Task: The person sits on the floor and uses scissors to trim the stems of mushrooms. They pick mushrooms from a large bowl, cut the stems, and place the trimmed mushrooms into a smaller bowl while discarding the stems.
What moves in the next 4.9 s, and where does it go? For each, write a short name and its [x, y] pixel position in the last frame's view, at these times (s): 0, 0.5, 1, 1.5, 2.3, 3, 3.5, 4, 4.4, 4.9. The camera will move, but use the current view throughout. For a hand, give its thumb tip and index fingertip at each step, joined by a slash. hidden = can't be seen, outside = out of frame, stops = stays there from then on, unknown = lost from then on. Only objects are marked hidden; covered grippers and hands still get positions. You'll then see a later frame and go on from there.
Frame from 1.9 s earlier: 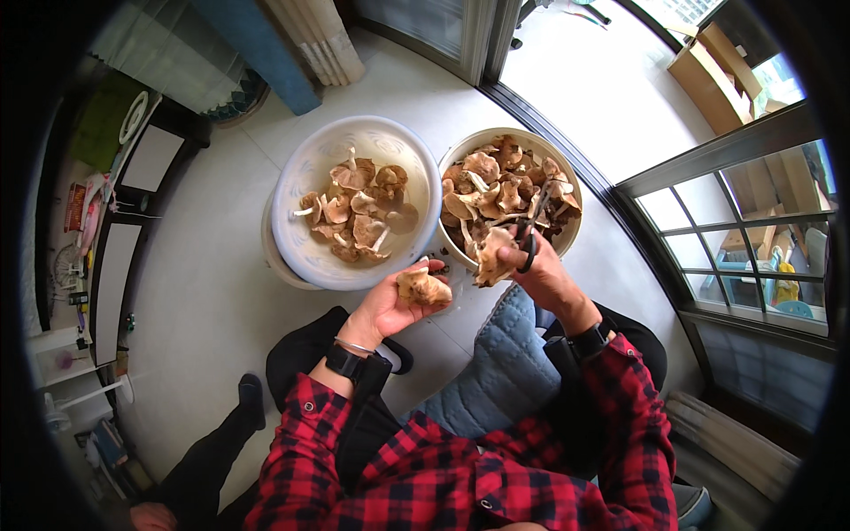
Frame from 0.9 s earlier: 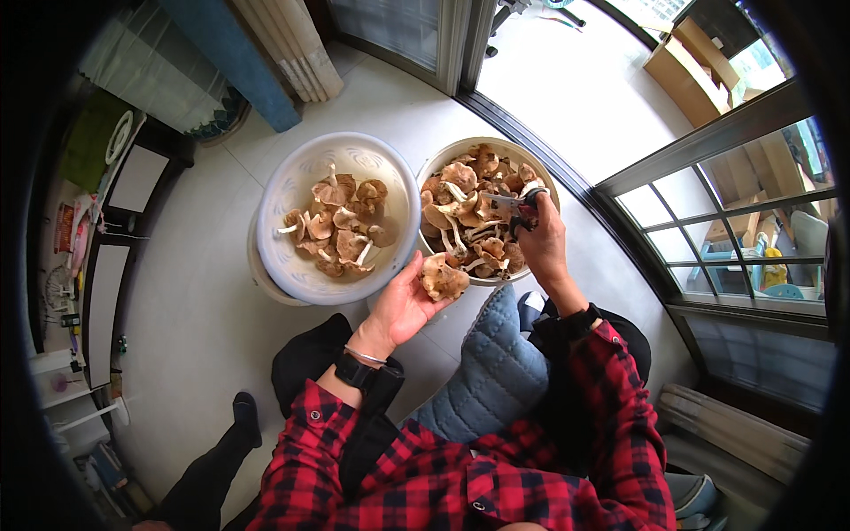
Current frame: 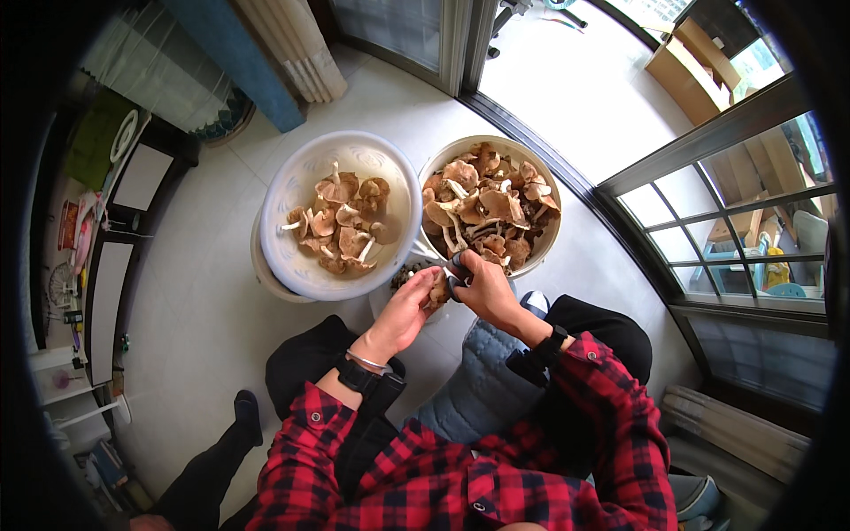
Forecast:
black-handled scissors: [449, 267] [447, 280] [467, 266] [480, 249] [476, 253] [485, 244] [489, 240] [481, 245] [477, 245] [444, 281]
brown mushroom with short stem: [437, 287] [425, 293] [434, 291] [442, 285] [441, 286] [445, 275] [448, 265] [442, 270] [427, 261] [350, 228]
left hand: [427, 272]/[443, 269] [405, 273]/[432, 275] [412, 276]/[434, 283] [423, 289]/[433, 281] [430, 285]/[422, 285] [421, 275]/[419, 275] [428, 279]/[422, 272] [423, 268]/[420, 263] [419, 264]/[419, 256] [350, 231]/[342, 228]
right hand: [456, 283]/[461, 268] [433, 299]/[441, 283] [445, 284]/[456, 272] [458, 271]/[463, 261] [455, 274]/[461, 264] [461, 265]/[465, 255] [466, 254]/[467, 247] [458, 259]/[462, 253] [455, 263]/[465, 252] [432, 294]/[437, 280]

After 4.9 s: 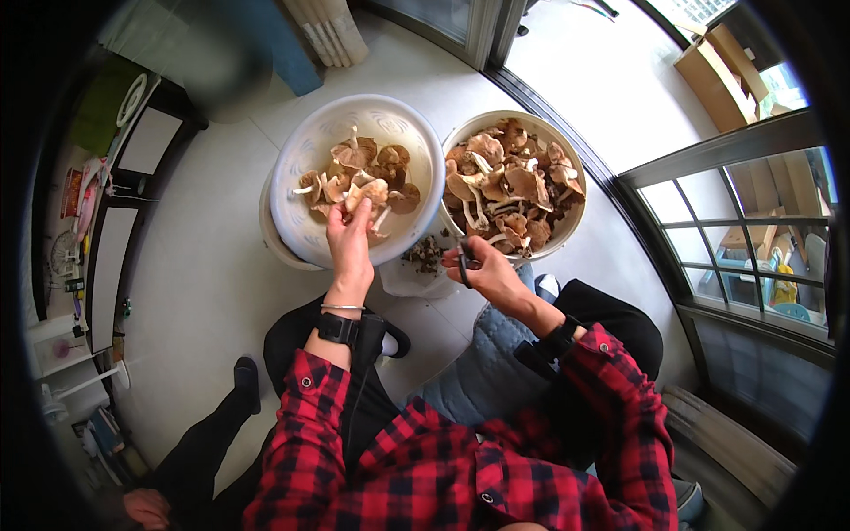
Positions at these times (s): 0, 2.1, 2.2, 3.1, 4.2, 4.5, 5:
black-handled scissors: [461, 256] [539, 218] [539, 218] [597, 176] [577, 225] [574, 215] [565, 212]
wide-capped tan mushroom: [522, 183] [522, 183] [522, 183] [566, 188] [531, 228] [525, 216] [525, 207]
left hand: [366, 198]/[358, 194] [433, 252]/[433, 241] [433, 251]/[432, 240] [468, 243]/[464, 235] [513, 220]/[515, 211] [509, 229]/[508, 230] [476, 265]/[472, 261]
right hand: [448, 269]/[454, 255] [516, 231]/[522, 220] [516, 231]/[522, 221] [575, 183]/[578, 179] [546, 242]/[557, 219] [542, 228]/[558, 209] [537, 218]/[554, 203]

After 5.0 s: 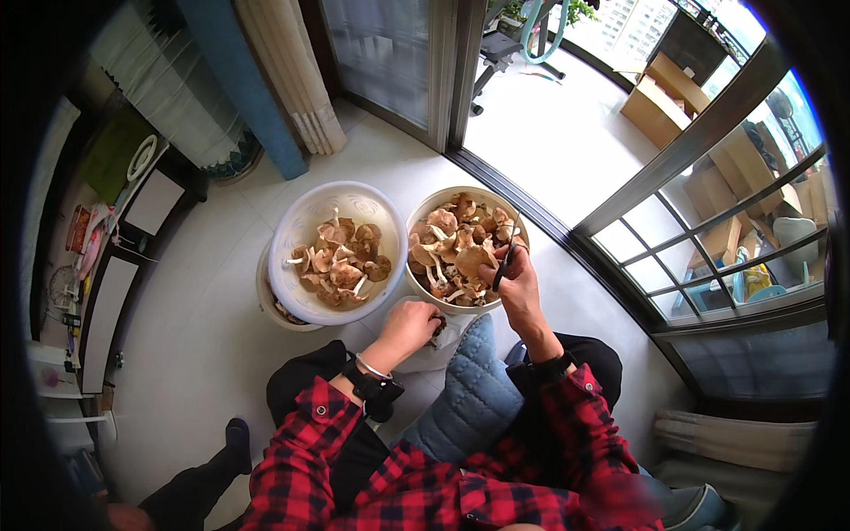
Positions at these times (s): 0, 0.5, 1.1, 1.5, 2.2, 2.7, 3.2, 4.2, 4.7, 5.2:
black-handled scissors: [505, 260] [490, 267] [496, 266] [488, 273] [491, 273] [493, 271] [481, 279] [495, 266] [490, 272] [473, 280]
wide-capped tan mushroom: [474, 263] [457, 272] [464, 273] [455, 279] [457, 277] [461, 276] [454, 277] [456, 275] [452, 277] [442, 287]
left hand: [439, 317]/[436, 314] [449, 288]/[447, 292] [448, 296]/[445, 290] [438, 287]/[443, 283] [447, 295]/[453, 294] [446, 293]/[447, 295] [443, 294]/[443, 296] [457, 306]/[459, 307] [455, 318]/[455, 319] [427, 283]/[434, 281]
right hand: [482, 268]/[496, 255] [464, 278]/[479, 262] [471, 276]/[485, 261] [463, 282]/[478, 266] [464, 284]/[480, 266] [467, 279]/[483, 264] [458, 288]/[473, 272] [469, 274]/[481, 265] [463, 279]/[476, 271] [448, 295]/[460, 279]

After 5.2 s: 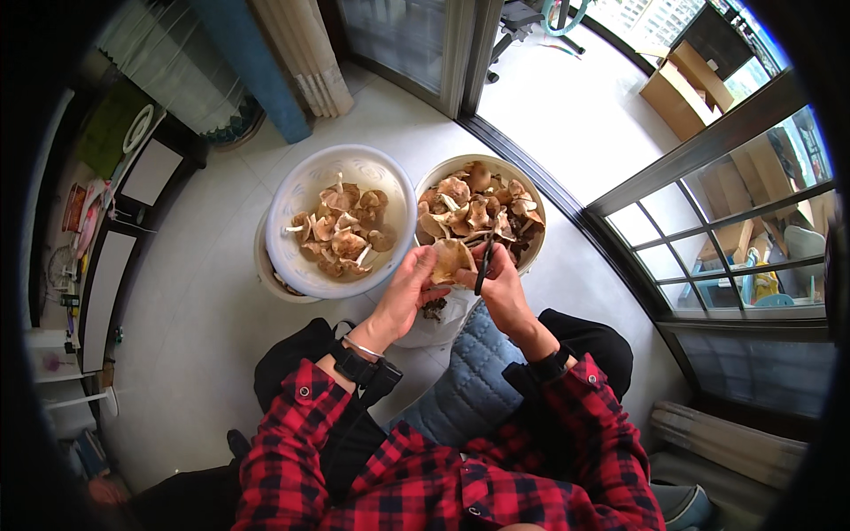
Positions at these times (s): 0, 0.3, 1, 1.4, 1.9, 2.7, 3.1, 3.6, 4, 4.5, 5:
black-handled scissors: [486, 256] [477, 261] [472, 260] [470, 267] [469, 273] [471, 268] [467, 271] [474, 271] [462, 296] [454, 290] [509, 240]
wide-capped tan mushroom: [452, 262] [425, 259] [427, 266] [431, 269] [425, 262] [449, 264] [449, 271] [443, 278] [446, 278] [403, 269] [366, 215]
left hand: [436, 257]/[444, 255] [432, 258]/[430, 251] [433, 264]/[426, 260] [438, 267]/[430, 264] [424, 257]/[421, 249] [444, 282]/[444, 272] [437, 275]/[436, 269] [428, 258]/[425, 249] [432, 264]/[445, 273] [399, 256]/[400, 263] [363, 214]/[367, 199]
right hand: [459, 271]/[472, 254] [455, 278]/[468, 259] [454, 278]/[464, 269] [447, 280]/[459, 272] [450, 289]/[459, 278] [450, 280]/[462, 267] [449, 284]/[462, 270] [453, 284]/[463, 271] [464, 308]/[461, 284] [461, 304]/[456, 276] [488, 252]/[501, 238]

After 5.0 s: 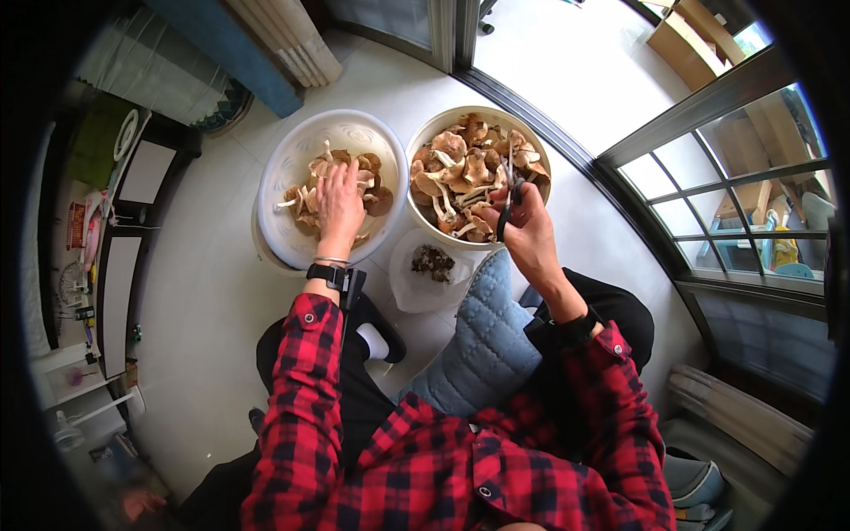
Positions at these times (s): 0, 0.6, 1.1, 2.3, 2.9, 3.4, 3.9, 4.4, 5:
black-handled scissors: [509, 195] [544, 206] [555, 236] [572, 178] [556, 182] [557, 181] [535, 184] [491, 188] [558, 181]
wide-capped tan mushroom: [356, 181] [354, 198] stops
small pale mushroom: hidden hidden hidden hidden [428, 185] [447, 169] [440, 165] [464, 197] hidden
left hand: [354, 180]/[356, 164] [424, 307]/[425, 307] [458, 331]/[456, 330] [437, 297]/[441, 296] [447, 222]/[439, 222] [452, 180]/[446, 165] [452, 171]/[443, 161] [479, 201]/[474, 182] [460, 191]/[465, 183]
right hand: [486, 211]/[500, 194] [513, 216]/[526, 201] [508, 264]/[525, 239] [538, 187]/[547, 183] [527, 186]/[537, 183] [531, 186]/[539, 182] [510, 193]/[524, 182] [488, 202]/[508, 185] [533, 187]/[544, 185]

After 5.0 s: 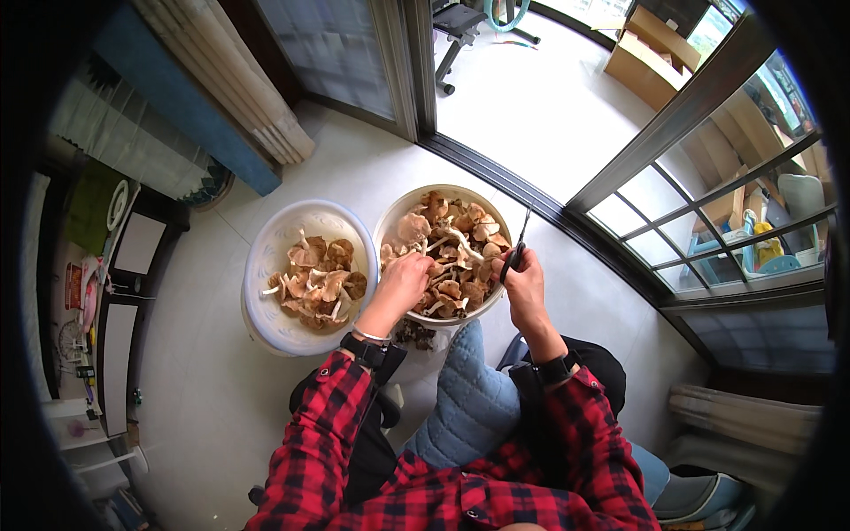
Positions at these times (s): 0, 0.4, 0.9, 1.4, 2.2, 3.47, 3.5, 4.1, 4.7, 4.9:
black-handled scissors: [518, 248] [486, 278] [477, 279] [456, 281] [461, 286] [446, 289] [444, 292] [440, 293] [429, 316] [436, 301]
brown mushroom with long white stem: [461, 247] [448, 275] [421, 303] [432, 305] [415, 312] [399, 305] [397, 305] [402, 316] stops
left hand: [427, 271]/[431, 262] [428, 264]/[439, 255] [399, 288]/[418, 281] [398, 291]/[412, 292] [394, 293]/[412, 289] [374, 287]/[388, 284] [372, 286]/[386, 281] [383, 296]/[396, 292] [378, 289]/[389, 288] [394, 296]/[401, 291]
right hand: [494, 259]/[505, 254] [460, 289]/[474, 278] [451, 294]/[462, 276] [452, 296]/[461, 287] [439, 306]/[450, 292] [427, 311]/[436, 301] [426, 315]/[435, 304] [426, 310]/[437, 303] [419, 330]/[428, 323] [425, 321]/[447, 317]

